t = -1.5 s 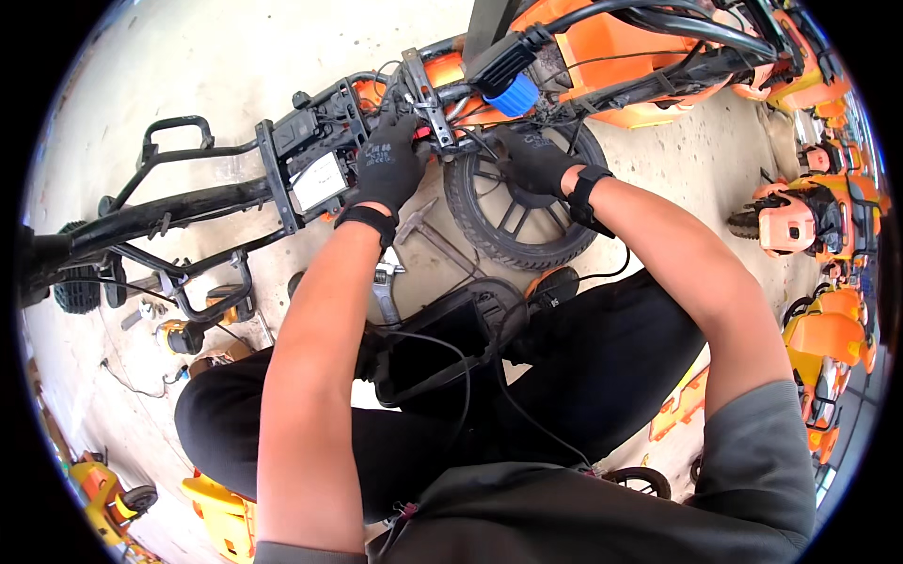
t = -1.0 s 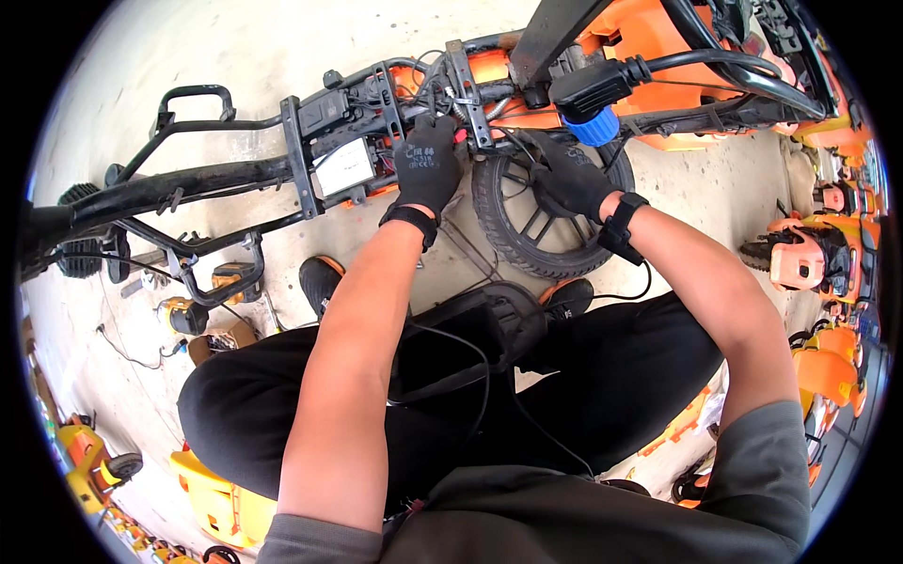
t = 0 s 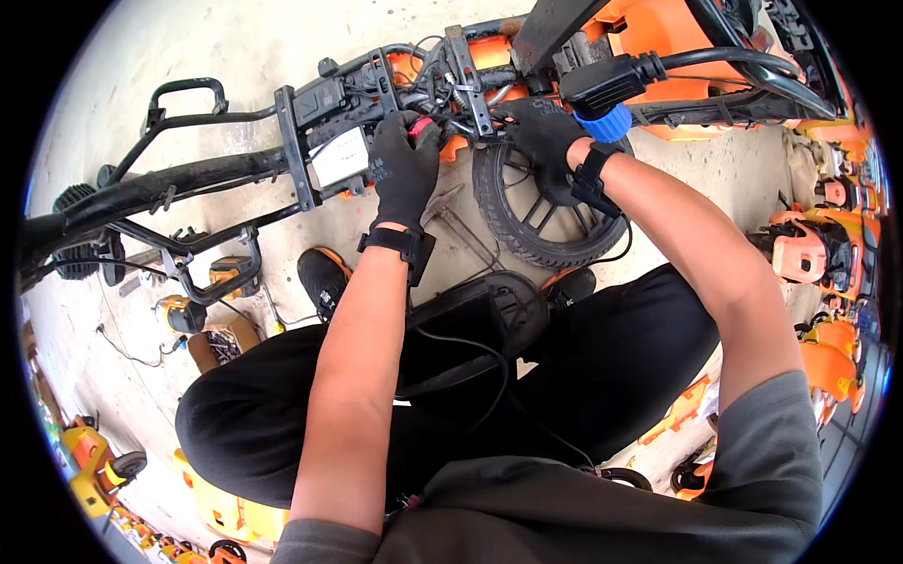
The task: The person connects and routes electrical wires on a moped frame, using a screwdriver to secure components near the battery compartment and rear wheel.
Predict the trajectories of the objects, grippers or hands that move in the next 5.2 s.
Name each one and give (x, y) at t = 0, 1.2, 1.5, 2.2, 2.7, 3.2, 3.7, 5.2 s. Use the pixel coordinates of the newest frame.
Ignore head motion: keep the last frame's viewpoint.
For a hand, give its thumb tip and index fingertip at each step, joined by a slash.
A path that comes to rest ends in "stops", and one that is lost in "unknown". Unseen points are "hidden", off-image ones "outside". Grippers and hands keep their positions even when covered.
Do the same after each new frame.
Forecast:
red wire connector: (420, 127) (438, 141) (439, 149) (438, 139) (434, 121) (424, 124) (424, 112) (424, 109)
thin black cable: (499, 121) (502, 114) (498, 112) (523, 126) (522, 127) (516, 127) (509, 124) hidden
left hand: (432, 129)/(417, 121) (440, 154)/(434, 125) (438, 160)/(434, 141) (449, 148)/(438, 110) (442, 128)/(432, 99) (445, 126)/(430, 117) (421, 98)/(417, 114) (409, 105)/(412, 104)
right hand: (516, 128)/(494, 116) (497, 112)/(487, 93) (510, 107)/(498, 94) (551, 106)/(556, 107) (541, 111)/(547, 102) (543, 110)/(542, 105) (534, 124)/(533, 118) (435, 110)/(442, 95)

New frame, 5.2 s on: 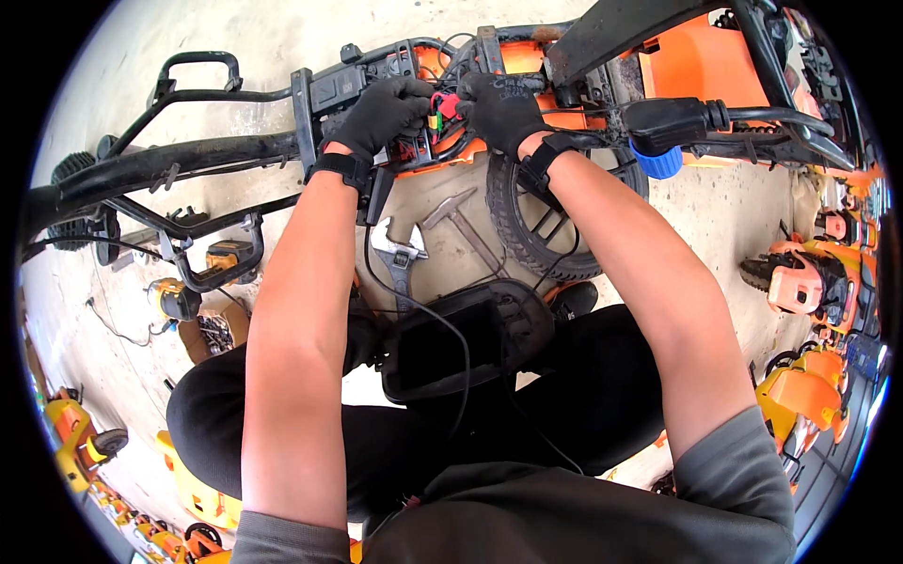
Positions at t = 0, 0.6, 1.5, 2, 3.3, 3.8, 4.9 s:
red wire connector: (447, 104) (449, 105) (454, 113) (462, 114) (467, 121) (478, 126) (472, 111)
left hand: (432, 99)/(435, 98) (448, 116)/(436, 105) (444, 129)/(438, 113) (443, 118)/(436, 117) (451, 122)/(443, 123) (471, 131)/(454, 127) (474, 111)/(447, 108)
right hand: (459, 106)/(466, 92) (459, 110)/(471, 88) (459, 115)/(485, 123) (470, 123)/(490, 119) (477, 111)/(487, 102) (527, 122)/(526, 111) (522, 126)/(522, 120)

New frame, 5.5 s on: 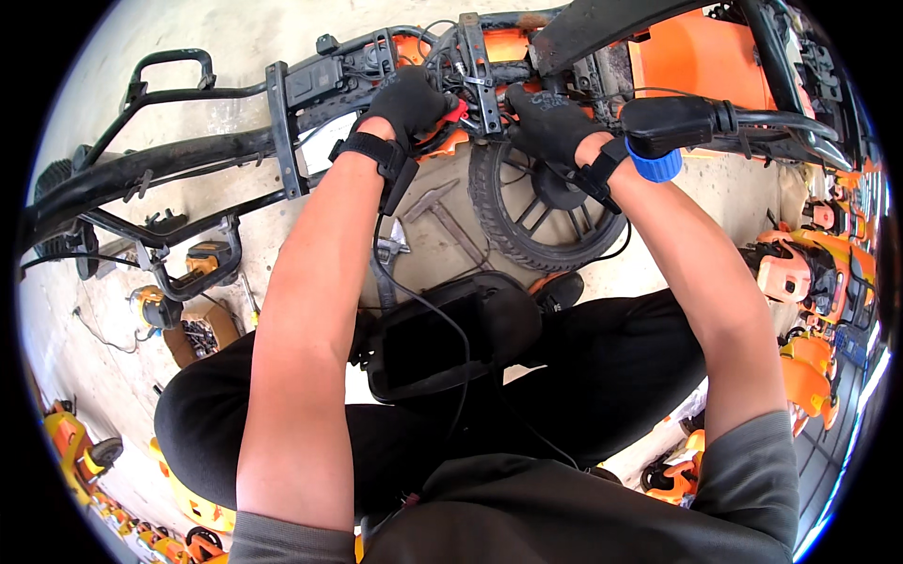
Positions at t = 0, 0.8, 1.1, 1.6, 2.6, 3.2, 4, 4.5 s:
red wire connector: (457, 111) (442, 100) (444, 102) (439, 104) (418, 112) (424, 92) (430, 84) (421, 91)
left hand: (454, 100)/(431, 101) (448, 104)/(429, 100) (441, 99)/(433, 94) (438, 100)/(435, 96) (421, 96)/(417, 92) (434, 74)/(416, 79) (422, 75)/(415, 69) (411, 78)/(384, 86)
right hand: (512, 125)/(505, 100) (505, 120)/(509, 103) (512, 138)/(515, 113) (548, 157)/(534, 146) (539, 112)/(525, 109) (528, 120)/(526, 112) (525, 129)/(528, 122) (427, 91)/(412, 71)

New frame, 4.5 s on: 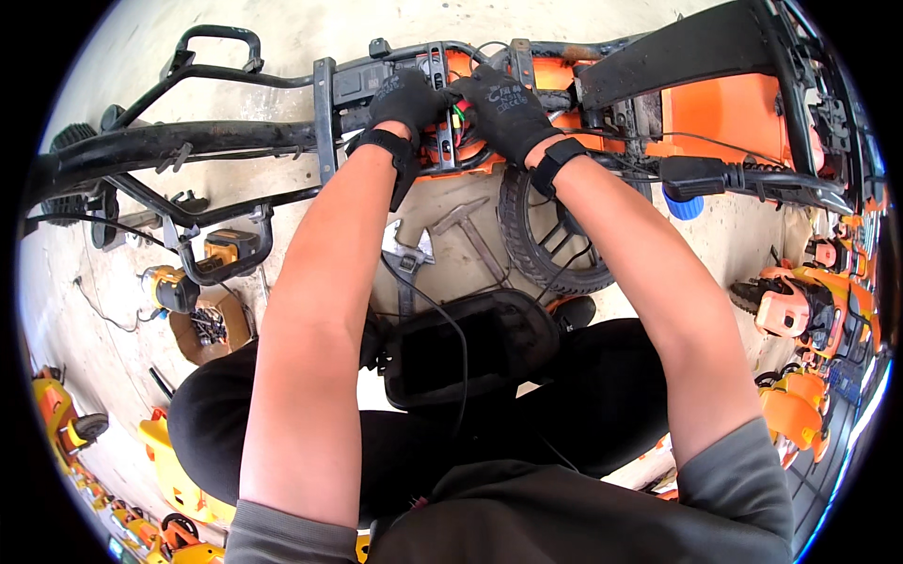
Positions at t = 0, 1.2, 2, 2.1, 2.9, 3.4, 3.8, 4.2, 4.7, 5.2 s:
red wire connector: (461, 109) (467, 108) (489, 143) (488, 146) (477, 143) (477, 143) (477, 143) (477, 143) (473, 118) (474, 110)
left hand: (450, 94)/(422, 99) (464, 118)/(431, 108) (482, 144)/(471, 144) (483, 151)/(473, 146) (488, 100)/(471, 97) (474, 92)/(486, 81) (482, 79)/(474, 76) (468, 108)/(464, 102) (456, 108)/(466, 109) (461, 104)/(449, 97)
right hand: (469, 109)/(456, 87) (490, 118)/(492, 103) (507, 138)/(516, 131) (503, 141)/(512, 133) (512, 128)/(513, 118) (506, 114)/(514, 108) (498, 103)/(514, 94) (495, 112)/(513, 95) (482, 126)/(483, 112) (483, 113)/(486, 93)

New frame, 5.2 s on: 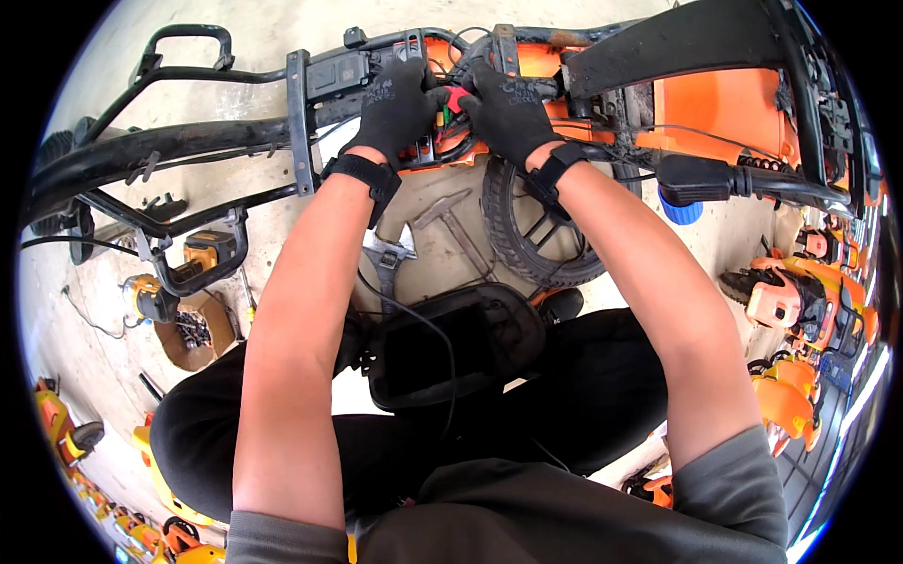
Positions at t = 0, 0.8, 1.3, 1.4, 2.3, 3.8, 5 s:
left hand: (443, 92)/(430, 85) (447, 104)/(441, 85) (440, 112)/(434, 96) (440, 116)/(433, 103) (470, 147)/(457, 98) (469, 132)/(473, 99) (463, 145)/(477, 98)
right hand: (465, 102)/(469, 81) (472, 93)/(462, 83) (464, 95)/(458, 86) (465, 94)/(459, 83) (476, 96)/(478, 86) (570, 151)/(557, 135) (570, 160)/(558, 155)

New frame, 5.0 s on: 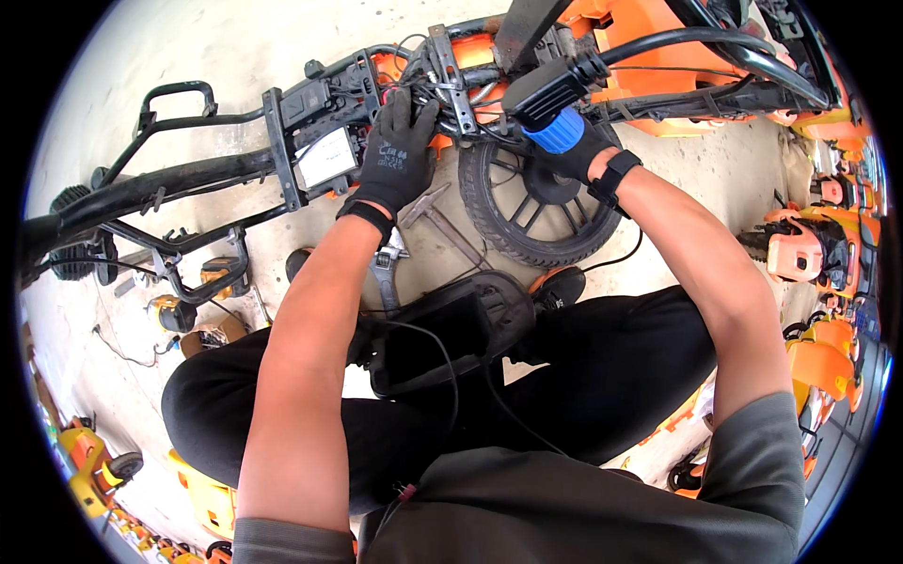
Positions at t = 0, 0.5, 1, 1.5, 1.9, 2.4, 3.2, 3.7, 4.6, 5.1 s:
left hand: (427, 143)/(427, 97) (431, 123)/(417, 83) (429, 132)/(433, 99) (428, 132)/(437, 99) (431, 130)/(437, 98) (428, 131)/(437, 101) stops
right hand: (533, 137)/(522, 134) (538, 138)/(520, 130) (531, 135)/(515, 129) (493, 110)/(486, 94) (528, 143)/(519, 137) (529, 149)/(519, 140) (525, 127)/(515, 109) (523, 134)/(514, 116) (527, 155)/(517, 148) (520, 159)/(511, 157)

